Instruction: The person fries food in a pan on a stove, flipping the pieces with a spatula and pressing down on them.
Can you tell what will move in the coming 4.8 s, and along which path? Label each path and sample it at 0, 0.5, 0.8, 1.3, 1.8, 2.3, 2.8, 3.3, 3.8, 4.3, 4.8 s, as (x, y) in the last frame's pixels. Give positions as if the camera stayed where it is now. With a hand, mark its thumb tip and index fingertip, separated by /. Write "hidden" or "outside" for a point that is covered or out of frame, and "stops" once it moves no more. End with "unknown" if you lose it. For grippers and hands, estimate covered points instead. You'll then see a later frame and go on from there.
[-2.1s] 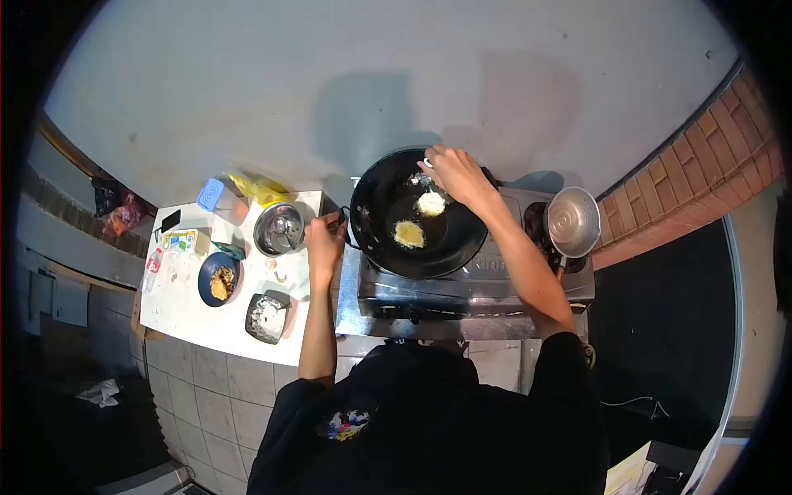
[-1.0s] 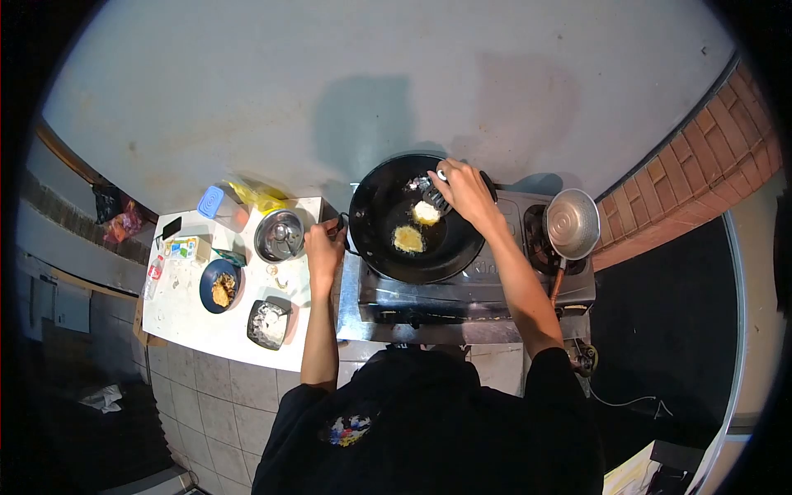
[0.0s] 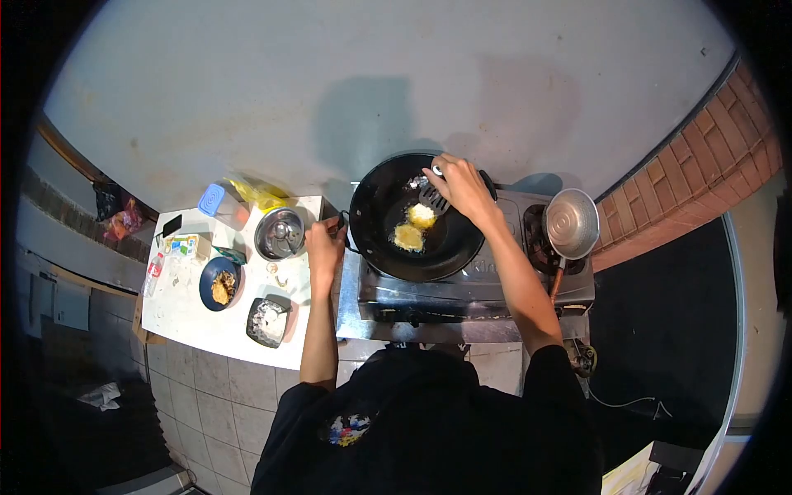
slotted black spatula: (434, 193) (438, 193) (440, 194) (444, 198) (447, 201) (452, 202) (462, 207) (465, 193) (467, 180) (456, 183) (443, 192)
left hand: (343, 228)/(336, 219) (342, 228)/(335, 219) (344, 229)/(336, 219) (344, 228)/(336, 218) (344, 228)/(336, 219) (344, 229)/(336, 219) (344, 229)/(336, 219) (344, 238)/(334, 224) (347, 252)/(335, 241) (345, 278)/(333, 268) (347, 253)/(335, 248)
right hand: (428, 172)/(439, 171) (432, 172)/(441, 171) (436, 170)/(448, 169) (441, 170)/(451, 172) (445, 171)/(456, 172) (451, 176)/(462, 179) (470, 183)/(478, 188) (477, 189)/(482, 190) (484, 183)/(483, 181) (478, 196)/(476, 187) (464, 212)/(461, 202)

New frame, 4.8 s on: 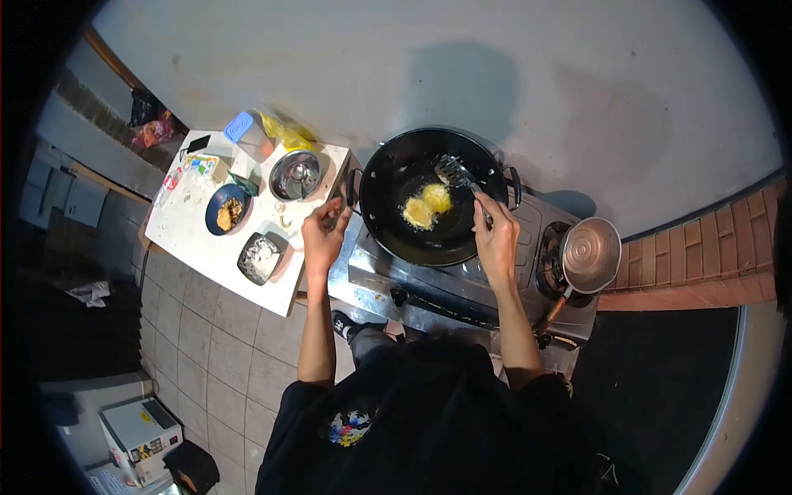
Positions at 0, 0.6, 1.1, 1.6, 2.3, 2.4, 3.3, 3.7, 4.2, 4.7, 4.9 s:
slotted black spatula: (463, 177) (467, 177) (469, 185) (467, 186) (484, 198) (480, 201) (452, 225) (448, 220) (449, 209) (447, 202) (444, 202)
flat golden fritter: (418, 213) (418, 213) (418, 213) (418, 213) (418, 213) (418, 213) (417, 212) (408, 208) (407, 208) (404, 205) (399, 204)
left hand: (347, 212)/(338, 204) (350, 191)/(341, 180) stops
right hand: (478, 205)/(479, 194) (479, 199)/(481, 192) (486, 207)/(488, 201) (485, 209)/(488, 200) (515, 210)/(514, 203) (513, 213)/(512, 207) (462, 215)/(469, 208) (462, 223)/(467, 215) (462, 214)/(466, 204) (467, 189)/(467, 189) (472, 188)/(469, 187)

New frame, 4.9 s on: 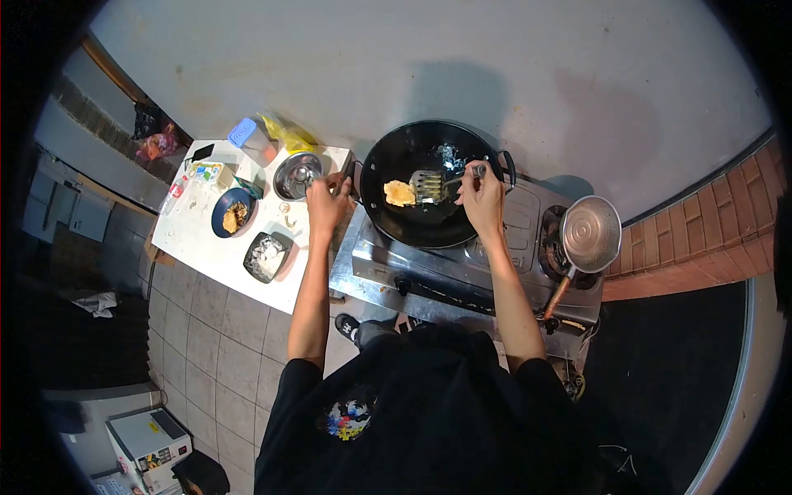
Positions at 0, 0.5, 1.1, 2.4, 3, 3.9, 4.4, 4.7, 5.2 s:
slotted black spatula: (441, 184) (438, 179) (429, 180) (448, 214) (436, 207) stops
left hand: (348, 180)/(340, 174) (347, 177)/(338, 173) (326, 177)/(320, 170) (346, 186)/(338, 177) (342, 179)/(337, 175) (350, 178)/(344, 173) stops
right hand: (466, 170)/(464, 170) (469, 174)/(468, 171) (458, 175)/(460, 175) (491, 193)/(489, 205) (472, 195)/(471, 204) (472, 185)/(469, 201) stops

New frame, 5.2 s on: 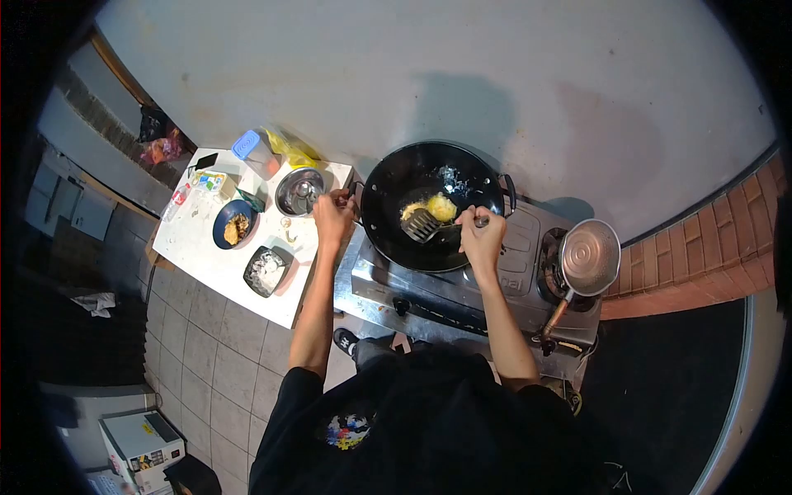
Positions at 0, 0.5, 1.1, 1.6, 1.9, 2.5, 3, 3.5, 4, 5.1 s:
slotted black spatula: (434, 225) (456, 216) (437, 232) (437, 235) (433, 239) (434, 237) (431, 237) (423, 237) (436, 230) (462, 222)
right hand: (469, 209)/(464, 223) (505, 197)/(493, 212) (474, 210)/(464, 228) (476, 215)/(465, 235) (478, 215)/(465, 237) (477, 216)/(465, 235) (478, 218)/(466, 237) (471, 222)/(456, 240) (479, 221)/(466, 241) (466, 197)/(477, 204)

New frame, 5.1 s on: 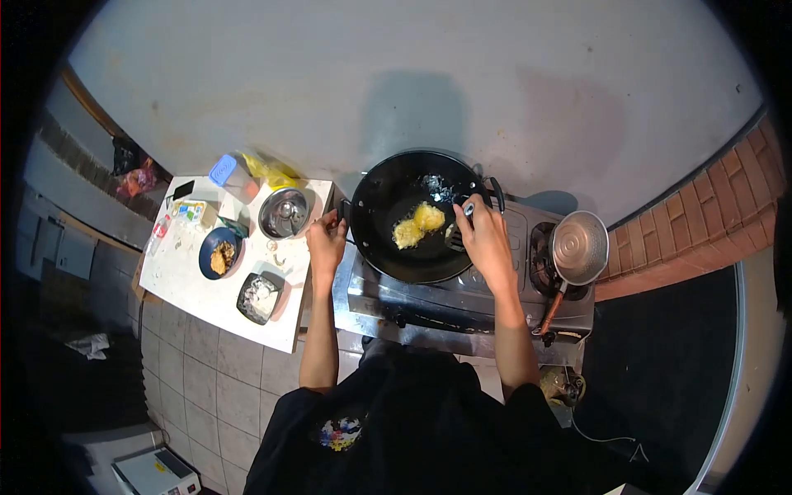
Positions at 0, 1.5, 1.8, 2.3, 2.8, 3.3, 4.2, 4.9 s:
slotted black spatula: (457, 233) (450, 200) (443, 194) (463, 205) (459, 215) (456, 213) (455, 227) (451, 225)
right hand: (459, 208)/(469, 213) (453, 177)/(458, 177) (451, 181)/(453, 177) (473, 187)/(477, 185) (460, 192)/(471, 191) (459, 185)/(469, 185) (452, 195)/(465, 194) (456, 200)/(467, 201)

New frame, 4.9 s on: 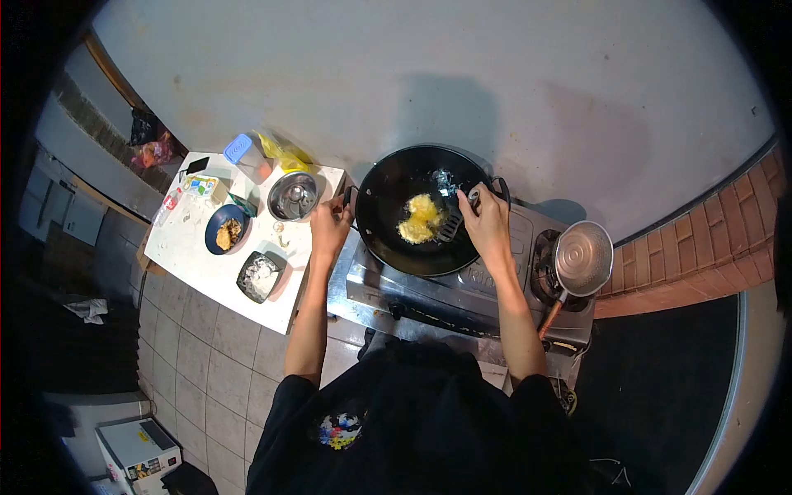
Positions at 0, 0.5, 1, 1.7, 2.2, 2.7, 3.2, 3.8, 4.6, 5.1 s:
slotted black spatula: (454, 219) (448, 215) (450, 217) (446, 218) (457, 202) (445, 209) (437, 211) (429, 211) (445, 218) (426, 230)
flat golden fritter: (415, 230) (408, 226) (419, 235) (423, 230) (423, 230) (423, 230) (423, 230) (423, 230) (434, 222) (437, 218)
round pale battered fritter: (422, 208) (409, 202) (409, 213) (404, 213) (411, 212) (408, 213) (399, 213) (394, 212) (403, 221) (403, 221)
right hand: (461, 195)/(472, 197) (468, 198)/(472, 202) (475, 201)/(479, 204) (474, 200)/(476, 207) (472, 192)/(478, 193) (465, 192)/(468, 195) (471, 189)/(470, 196) (455, 196)/(458, 205) (471, 202)/(474, 208) (461, 215)/(460, 224)

